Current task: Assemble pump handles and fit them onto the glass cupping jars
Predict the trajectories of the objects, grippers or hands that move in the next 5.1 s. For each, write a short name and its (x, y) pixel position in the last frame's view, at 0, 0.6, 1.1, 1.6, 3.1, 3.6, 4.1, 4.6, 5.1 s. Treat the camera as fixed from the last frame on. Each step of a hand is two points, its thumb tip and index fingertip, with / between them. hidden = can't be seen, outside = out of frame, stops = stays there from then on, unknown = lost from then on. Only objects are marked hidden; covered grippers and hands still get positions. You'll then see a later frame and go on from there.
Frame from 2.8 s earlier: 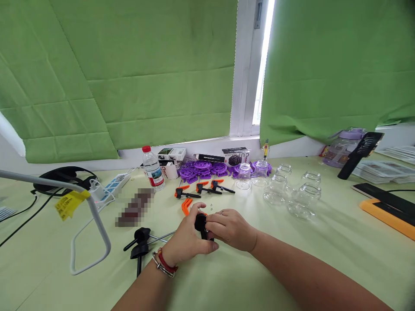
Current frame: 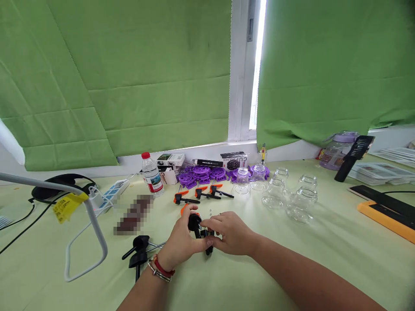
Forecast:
black pump assembly with orange lever: (195, 225) (196, 224) (198, 221) (201, 190) (164, 202) stops
black pump head with metal rod: (138, 259) (138, 259) (138, 259) (138, 259) (138, 259) (159, 214) (190, 223) (188, 221) (176, 217)
left hand: (210, 240)/(200, 210) (209, 244)/(200, 207) (215, 253)/(195, 200) (176, 212)/(170, 201) (210, 250)/(209, 231) (186, 223)/(179, 211) (201, 216)/(198, 222) (188, 206)/(191, 216) (175, 205)/(178, 211)
right hand: (209, 237)/(206, 234) (200, 234)/(205, 255) (201, 239)/(211, 250) (211, 207)/(212, 214) unknown

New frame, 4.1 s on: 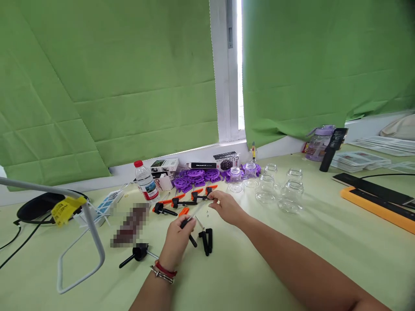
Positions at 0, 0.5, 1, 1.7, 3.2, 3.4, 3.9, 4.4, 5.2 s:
black pump head with metal rod: (187, 226) (185, 224) (172, 222) (162, 222) (190, 228) (190, 230) (193, 233) (194, 240) (174, 220)
orange angled lever: (184, 212) (184, 212) (184, 212) (182, 217) (219, 205) (217, 207) (208, 221) (201, 235) (176, 210)
left hand: (197, 218)/(195, 225) (184, 210)/(188, 219) (171, 210)/(174, 215) (164, 211)/(164, 219) (199, 224)/(201, 227) (199, 225)/(200, 227) (212, 240)/(204, 229) (216, 255)/(206, 236) (173, 211)/(177, 210)
right hand: (211, 206)/(208, 204) (212, 216)/(209, 220) (212, 218)/(209, 217) (184, 228)/(187, 227) (227, 214)/(225, 211) (225, 219)/(223, 215) (220, 225)/(218, 226) (218, 231)/(216, 232) (211, 223)/(211, 224)

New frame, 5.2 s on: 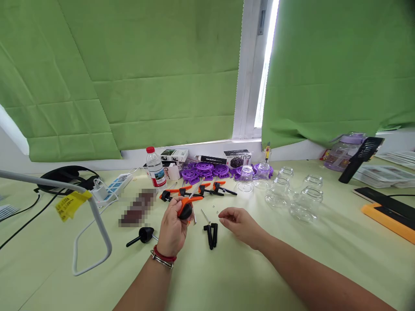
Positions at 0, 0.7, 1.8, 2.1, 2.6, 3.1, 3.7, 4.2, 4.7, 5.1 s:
black pump head with metal rod: (185, 211) (186, 209) (211, 234) (211, 235) (212, 236) (212, 237) (208, 233) (194, 210) (188, 210) (189, 209)
orange angled lever: (189, 200) (185, 201) (214, 225) (215, 225) (217, 227) (215, 229) (204, 227) (192, 203) (188, 201) (190, 200)
black tubular handle piece: (215, 234) (215, 234) (215, 234) (215, 234) (215, 234) (215, 234) (215, 234) (215, 234) (224, 229) (215, 217)
thin metal pin: (205, 216) (203, 209) (214, 214) (214, 215) (213, 218) (209, 220) hidden hidden hidden hidden
left hand: (183, 201)/(186, 201) (177, 198)/(187, 199) (207, 216)/(220, 223) (209, 216)/(221, 226) (208, 217)/(220, 230) (207, 215)/(218, 237) (199, 208)/(215, 227) (189, 202)/(196, 202) (184, 201)/(189, 201) (185, 201)/(190, 202)
right hand: (219, 219)/(218, 219) (207, 214)/(209, 215) (213, 216)/(216, 212) (214, 217)/(217, 216) (212, 218)/(214, 216) (212, 217)/(208, 222) (209, 226)/(208, 239) (219, 214)/(219, 217) (224, 227)/(224, 226) (218, 221)/(219, 222)

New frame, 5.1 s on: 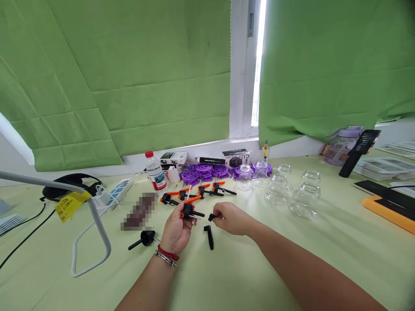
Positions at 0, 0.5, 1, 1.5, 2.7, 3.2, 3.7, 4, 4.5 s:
black pump head with metal rod: (188, 210) (190, 212) (188, 210) (186, 207) (188, 207) (193, 208) (197, 209) (199, 211) (201, 211)
orange angled lever: (189, 201) (192, 202) (187, 204) (180, 208) (187, 214) (194, 218) (194, 203) (196, 204) (200, 205)
black tubular handle piece: (214, 217) (211, 218) (206, 219) (202, 218) (203, 214) (207, 212) (207, 218) (208, 222) (210, 226)
right hand: (218, 221)/(218, 222) (212, 221)/(211, 222) (206, 222)/(205, 224) (200, 222)/(203, 220) (203, 218)/(204, 223) (205, 214)/(208, 218) (202, 221)/(206, 223) stops

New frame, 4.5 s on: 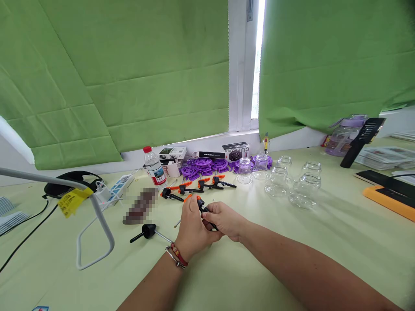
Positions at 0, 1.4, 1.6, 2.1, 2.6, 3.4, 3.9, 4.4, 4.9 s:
black tubular handle piece: (209, 219) (210, 225) (208, 224) (204, 221) (205, 222) (205, 222) (204, 222) (203, 223) (202, 225)
tiny metal fastener: hidden hidden hidden (217, 205) (217, 205) (215, 203) (215, 204) (206, 213) (203, 219)
left hand: (219, 230)/(201, 196) (214, 229)/(205, 200) (212, 226)/(201, 198) (211, 223)/(195, 197) (213, 227)/(198, 200) (213, 229)/(197, 199) (212, 229)/(197, 200) (211, 230)/(198, 199) (211, 235)/(201, 205)
right hand: (200, 216)/(206, 219) (196, 222)/(202, 223) (195, 216)/(202, 221) (222, 203)/(219, 201) (219, 204)/(216, 204) (218, 206)/(217, 208) (221, 207)/(217, 209) (209, 214)/(207, 213) (210, 220)/(204, 225)

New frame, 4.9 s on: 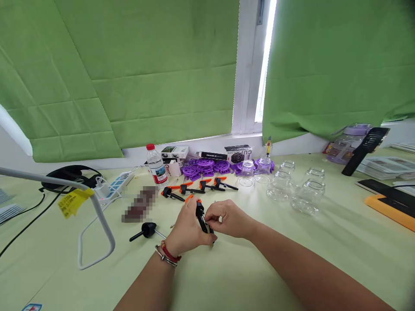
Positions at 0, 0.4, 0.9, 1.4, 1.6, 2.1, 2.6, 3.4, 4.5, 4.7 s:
black pump head with metal rod: (200, 211) (199, 210) (198, 210) (199, 211) (198, 211) (195, 208) (194, 207) (194, 208) (195, 203) (193, 201)
orange angled lever: (198, 201) (198, 202) (197, 202) (198, 203) (198, 202) (194, 200) (192, 199) (192, 199) (193, 195) (191, 194)
black tubular handle piece: (205, 226) (204, 226) (202, 224) (202, 226) (202, 225) (199, 222) (198, 220) (198, 220) (204, 219) (202, 215)
left hand: (213, 236)/(204, 205) (212, 235)/(203, 209) (212, 233)/(203, 208) (212, 236)/(204, 208) (212, 235)/(203, 208) (211, 228)/(200, 202) (210, 226)/(199, 201) (210, 226)/(200, 201) (210, 232)/(196, 192) (211, 226)/(194, 190)
right hand: (213, 221)/(207, 226) (209, 222)/(205, 227) (209, 220)/(204, 224) (209, 220)/(206, 222) (209, 217)/(208, 221) (208, 218)/(204, 217) (208, 221)/(210, 221) (207, 221)/(204, 217) (201, 221)/(209, 231) (202, 219)/(211, 227)

